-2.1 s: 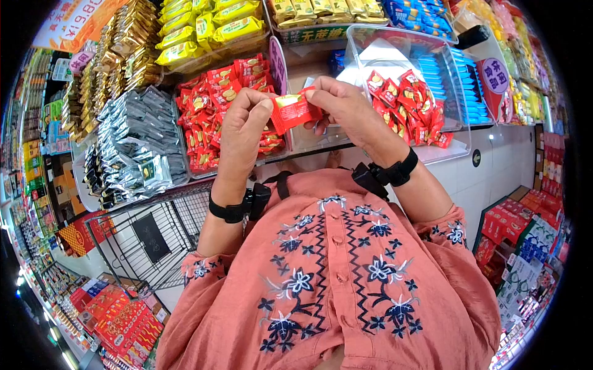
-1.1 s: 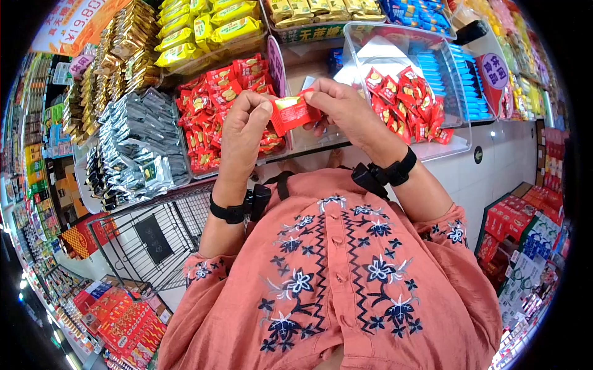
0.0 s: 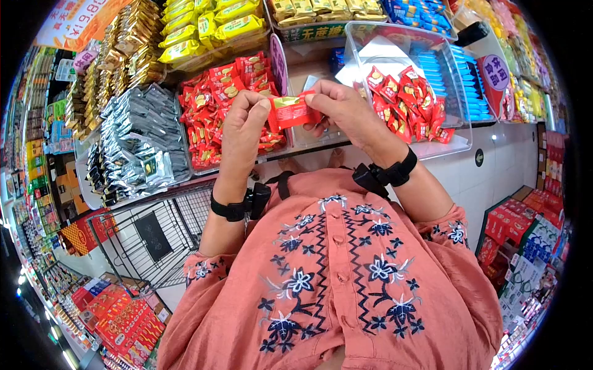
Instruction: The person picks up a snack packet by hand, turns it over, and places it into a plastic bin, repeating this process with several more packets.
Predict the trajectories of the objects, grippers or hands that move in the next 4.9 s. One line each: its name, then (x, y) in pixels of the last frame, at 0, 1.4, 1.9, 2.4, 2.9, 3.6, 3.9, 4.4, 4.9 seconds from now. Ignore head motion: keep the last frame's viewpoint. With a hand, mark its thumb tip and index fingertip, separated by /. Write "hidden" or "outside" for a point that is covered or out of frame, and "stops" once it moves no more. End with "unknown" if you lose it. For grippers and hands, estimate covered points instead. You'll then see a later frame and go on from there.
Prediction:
red snack packet: (292, 110) (272, 97) (293, 104) (287, 108) (240, 116) (263, 98) hidden hidden hidden
red snack packet: hidden hidden hidden hidden hidden (380, 112) (380, 112) (378, 113) (394, 96)
left hand: (265, 102)/(269, 106) (270, 100)/(259, 73) (284, 114)/(279, 97) (262, 101)/(267, 97) (239, 119)/(234, 111) (267, 114)/(262, 102) (273, 100)/(260, 87) (327, 99)/(317, 89) (371, 89)/(378, 97)
right hand: (308, 94)/(307, 105) (289, 120)/(290, 128) (295, 93)/(279, 99) (298, 91)/(280, 101) (302, 114)/(296, 108) (429, 68)/(422, 68) (410, 94)/(410, 88) (390, 120)/(385, 114) (424, 110)/(421, 105)

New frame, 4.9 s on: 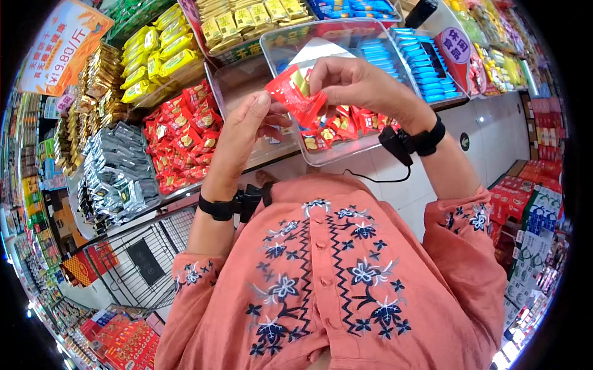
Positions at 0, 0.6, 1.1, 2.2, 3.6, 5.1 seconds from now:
red snack packet: (296, 94) (236, 121) (209, 134) (210, 137) (218, 133) (219, 136)
left hand: (262, 95)/(280, 99) (211, 121)/(218, 124) (183, 136)/(190, 138) (185, 134)/(190, 138) (205, 127)/(210, 112) (208, 130)/(213, 117)
right hand: (320, 98)/(315, 94) (248, 126)/(252, 116) (218, 138)/(222, 130) (211, 134)/(217, 141) (223, 120)/(228, 131) (223, 127)/(232, 137)

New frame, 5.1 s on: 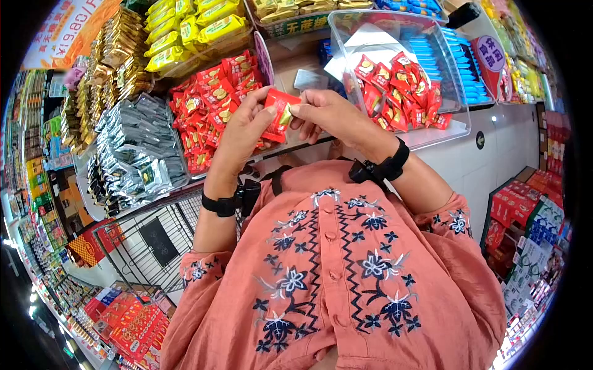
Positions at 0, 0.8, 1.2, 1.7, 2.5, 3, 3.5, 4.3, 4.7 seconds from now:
red snack packet: (279, 115) (194, 109) (216, 135) (193, 121) hidden hidden hidden hidden hidden
red snack packet: hidden hidden hidden hidden hidden hidden hidden (394, 87) (336, 87)
left hand: (274, 108)/(275, 93) (194, 111)/(194, 110) (206, 127)/(209, 122) (189, 110)/(188, 109) (184, 86)/(174, 84) (220, 69)/(215, 66) (301, 84)/(296, 76) (342, 73)/(347, 73) (338, 113)/(321, 65)
right hand: (292, 106)/(298, 118) (309, 76)/(303, 82) (305, 86)/(300, 90) (320, 87)/(314, 92) (350, 85)/(342, 89) (390, 63)/(389, 60) (399, 102)/(392, 96) (422, 80)/(416, 74) (360, 73)/(350, 71)

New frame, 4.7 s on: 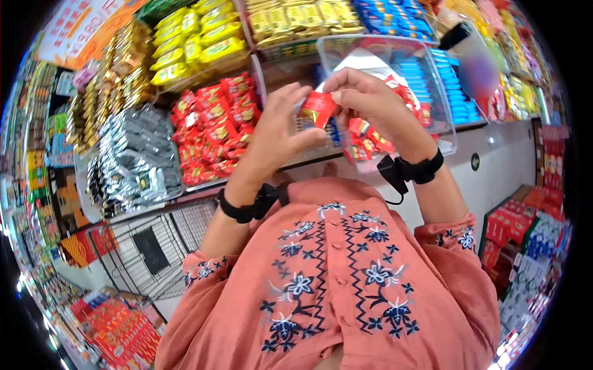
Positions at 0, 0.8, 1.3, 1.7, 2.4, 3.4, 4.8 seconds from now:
red snack packet: (318, 108) (182, 111) (188, 107) stops
left hand: (318, 132)/(304, 88) (176, 116)/(177, 114) (185, 114)/(182, 117) (182, 114)/(179, 117) (180, 99)/(183, 96) (176, 98)/(174, 95) (198, 89)/(200, 84)
right hand: (337, 95)/(329, 93) (282, 103)/(277, 108) (294, 108)/(289, 113) (292, 116)/(288, 122) (296, 120)/(290, 126) (293, 122)/(289, 127) (389, 61)/(380, 56)

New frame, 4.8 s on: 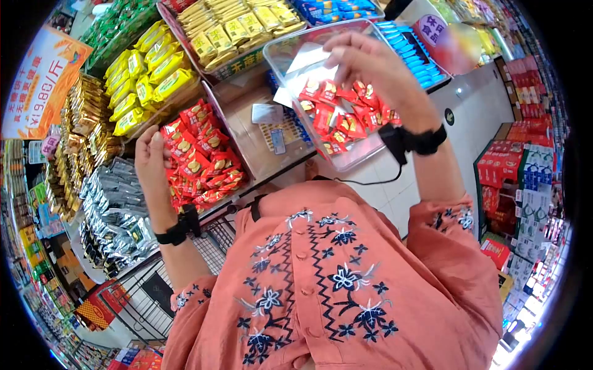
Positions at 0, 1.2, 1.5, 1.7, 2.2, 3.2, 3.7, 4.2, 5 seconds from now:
red snack packet: hidden (314, 80) (325, 79) (317, 88) (274, 107) (170, 163) (158, 161) stops
left hand: (158, 133)/(159, 126) (260, 116)/(259, 109) (305, 95)/(307, 91) (302, 98)/(302, 94) (252, 122)/(262, 116) (160, 174)/(165, 173) (148, 170)/(144, 169) (165, 170)/(156, 164) (238, 116)/(234, 107)
right hand: (337, 52)/(327, 50) (319, 78)/(314, 82) (342, 73)/(326, 74) (333, 86)/(307, 77) (283, 104)/(283, 120) (189, 164)/(190, 159) (190, 169)/(193, 167) (198, 175)/(199, 175) (329, 114)/(313, 105)

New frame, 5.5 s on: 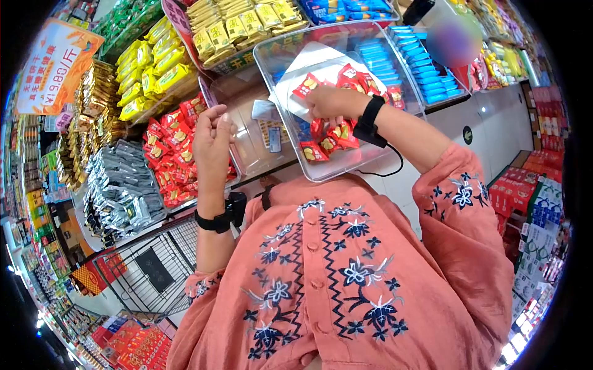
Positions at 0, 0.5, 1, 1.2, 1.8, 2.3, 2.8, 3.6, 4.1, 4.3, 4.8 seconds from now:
red snack packet: (318, 120) (287, 96) (234, 116) (206, 129) (168, 165) (152, 157) (149, 159) hidden hidden hidden hidden
red snack packet: hidden hidden hidden hidden hidden hidden hidden hidden (315, 123) (317, 105) (293, 110)
left hand: (227, 118)/(226, 110) (257, 102)/(274, 104) (226, 129)/(229, 114) (190, 140)/(197, 132) (159, 171)/(162, 170) (148, 166)/(142, 165) (155, 166)/(145, 164) (191, 129)/(186, 120) (218, 125)/(218, 117) (249, 106)/(257, 100) (263, 102)/(277, 102)
right hand: (314, 116)/(318, 115) (310, 86)/(309, 83) (253, 101)/(256, 91) (219, 117)/(224, 116) (171, 159)/(178, 159) (158, 153)/(162, 151) (151, 167)/(156, 163) (312, 133)/(314, 127) (323, 114)/(329, 113) (332, 93)/(337, 97) (313, 98)/(320, 107)

